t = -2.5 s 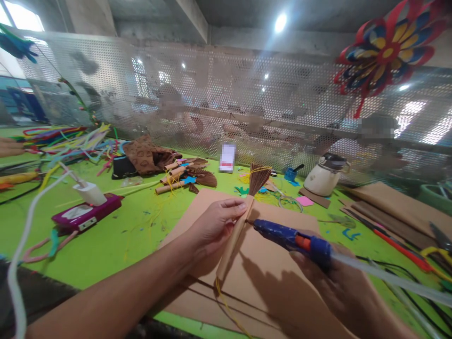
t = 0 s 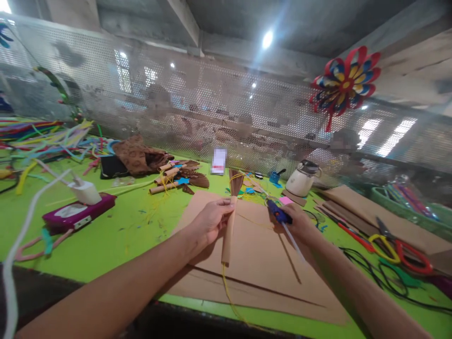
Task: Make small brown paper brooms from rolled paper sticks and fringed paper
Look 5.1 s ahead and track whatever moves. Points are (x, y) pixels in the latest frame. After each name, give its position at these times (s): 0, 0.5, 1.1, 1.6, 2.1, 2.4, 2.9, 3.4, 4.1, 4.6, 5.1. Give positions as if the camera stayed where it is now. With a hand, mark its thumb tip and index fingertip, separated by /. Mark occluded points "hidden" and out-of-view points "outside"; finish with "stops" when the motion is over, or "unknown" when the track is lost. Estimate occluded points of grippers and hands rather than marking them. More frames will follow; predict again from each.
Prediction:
small brown paper broom: (230, 218) (242, 227) (246, 222) stops
loop of yellow string: (237, 176) (241, 183) (238, 176) (239, 174) (239, 171) (240, 171) (240, 170) (241, 168) (241, 168) (242, 168) (238, 169)
left hand: (240, 208)/(237, 206) (249, 216)/(244, 215) (247, 205)/(246, 204) (247, 204)/(250, 204) (248, 205)/(249, 205) (246, 204)/(249, 204) (247, 204)/(249, 205) (247, 203)/(252, 208) (247, 202)/(257, 211) (248, 202)/(260, 212) (240, 197)/(255, 203)
right hand: (280, 219)/(276, 212) (267, 219)/(264, 220) (243, 230)/(245, 239) (246, 232)/(247, 239) (244, 235)/(247, 242) (244, 234)/(248, 242) (244, 234)/(245, 240) (246, 234)/(246, 239) (247, 235)/(244, 234) (245, 234)/(244, 239) (246, 235)/(243, 235)

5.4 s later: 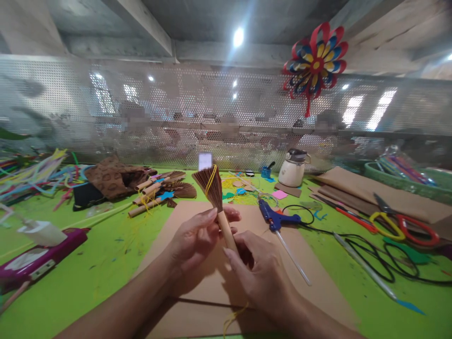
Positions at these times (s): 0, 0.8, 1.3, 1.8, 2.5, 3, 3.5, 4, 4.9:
small brown paper broom: (227, 232) (226, 236) (225, 236) (230, 235) (229, 236) (230, 234) (229, 235) (236, 231) (277, 199)
loop of yellow string: (211, 178) (213, 179) (206, 182) (209, 178) (205, 181) (206, 183) (211, 188) (211, 192) hidden
left hand: (217, 209)/(232, 213) (219, 214)/(234, 218) (212, 217)/(245, 215) (229, 232)/(243, 230) (225, 223)/(242, 225) (225, 221)/(243, 221) (226, 222)/(243, 221) (204, 197)/(200, 183) (208, 217)/(209, 220)
right hand: (230, 252)/(230, 256) (229, 258)/(232, 266) (231, 255)/(228, 256) (233, 253)/(232, 258) (233, 255)/(227, 249) (236, 250)/(227, 243) (232, 246)/(229, 249) (237, 240)/(243, 245) (273, 203)/(275, 201)

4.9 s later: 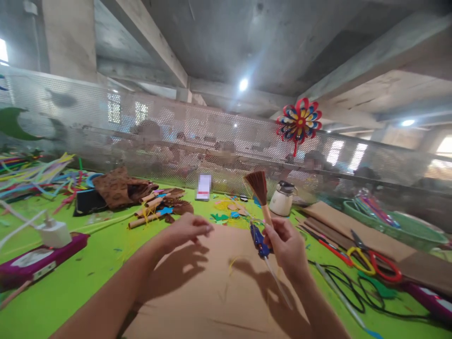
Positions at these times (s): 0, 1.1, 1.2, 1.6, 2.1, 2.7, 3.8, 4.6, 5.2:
small brown paper broom: (269, 222) (246, 238) (245, 238) (242, 240) (241, 241) (243, 242) (212, 276) stops
left hand: (212, 232)/(211, 236) (233, 251)/(227, 248) (234, 253)/(229, 251) (234, 249)/(224, 254) (235, 243)/(222, 256) (231, 243)/(230, 234) (230, 235)/(232, 241) (241, 244)/(244, 248) (239, 245)/(244, 254)
right hand: (266, 225)/(267, 224) (244, 244)/(244, 240) (244, 244)/(243, 241) (240, 246)/(239, 244) (238, 247)/(237, 246) (240, 248)/(239, 246) (243, 244)/(245, 258) (250, 239)/(245, 241) (250, 241)/(249, 229)

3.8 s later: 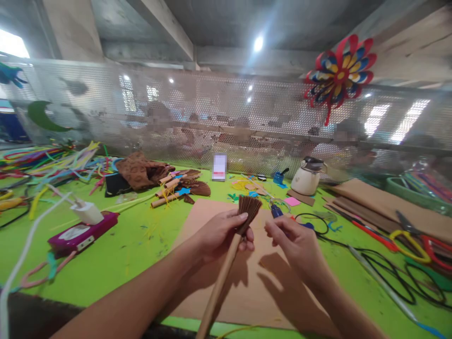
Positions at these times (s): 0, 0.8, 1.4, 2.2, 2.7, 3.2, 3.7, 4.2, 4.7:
left hand: (248, 216)/(251, 222) (261, 227)/(265, 230) (260, 227)/(265, 236) (255, 225)/(260, 234) (257, 228)/(261, 233) (260, 231)/(263, 233) (261, 231)/(260, 233) (259, 228)/(260, 230) (257, 227)/(259, 230)
right hand: (264, 227)/(265, 239) (272, 221)/(266, 223) (272, 223)/(270, 210) (277, 218)/(273, 210) (279, 217)/(277, 212) (280, 220)/(276, 209) (280, 221)/(280, 222) (280, 220)/(282, 223) (283, 219)/(284, 221)

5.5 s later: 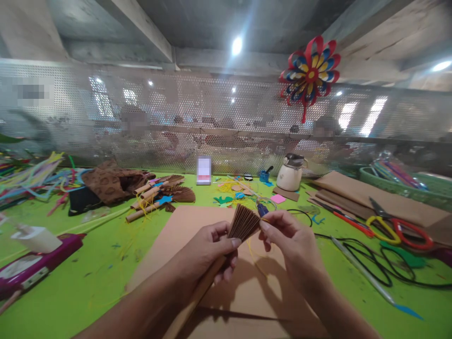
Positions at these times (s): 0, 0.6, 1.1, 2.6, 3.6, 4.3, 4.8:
small brown paper broom: (215, 267) (215, 266) (215, 268) (214, 278) (210, 276) stops
left hand: (243, 242)/(243, 239) (242, 237)/(245, 240) (242, 240)/(245, 240) (237, 242)/(256, 251) (235, 236)/(242, 249) (233, 234)/(241, 248) (234, 230)/(243, 247)
right hand: (261, 224)/(264, 226) (261, 225)/(265, 221) (262, 225)/(261, 218) (251, 235)/(253, 205) (261, 218)/(255, 213) (262, 217)/(255, 220) (261, 218)/(253, 219)

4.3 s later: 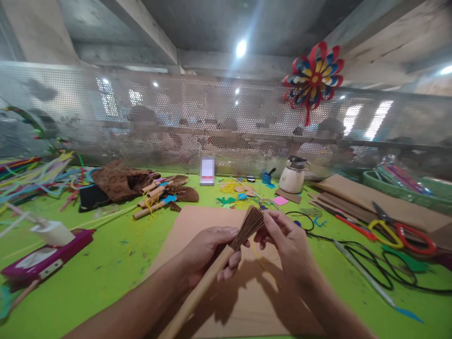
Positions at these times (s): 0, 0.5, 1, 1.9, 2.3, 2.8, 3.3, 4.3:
small brown paper broom: (215, 268) (214, 269) (213, 271) (214, 243) (210, 246) (212, 245) (220, 243) (224, 240)
left hand: (237, 233)/(245, 246) (238, 228)/(246, 245) (241, 232)/(239, 250) (209, 203)/(214, 206) (218, 210)/(218, 213) (218, 209)/(219, 210) (224, 211)/(229, 219) (235, 228)/(228, 230)
right hand: (265, 217)/(258, 219) (264, 217)/(257, 219) (266, 216)/(265, 212) (217, 256)/(218, 260) (209, 246)/(216, 264) (206, 257)/(207, 269) (218, 249)/(215, 257) (219, 243)/(221, 258)

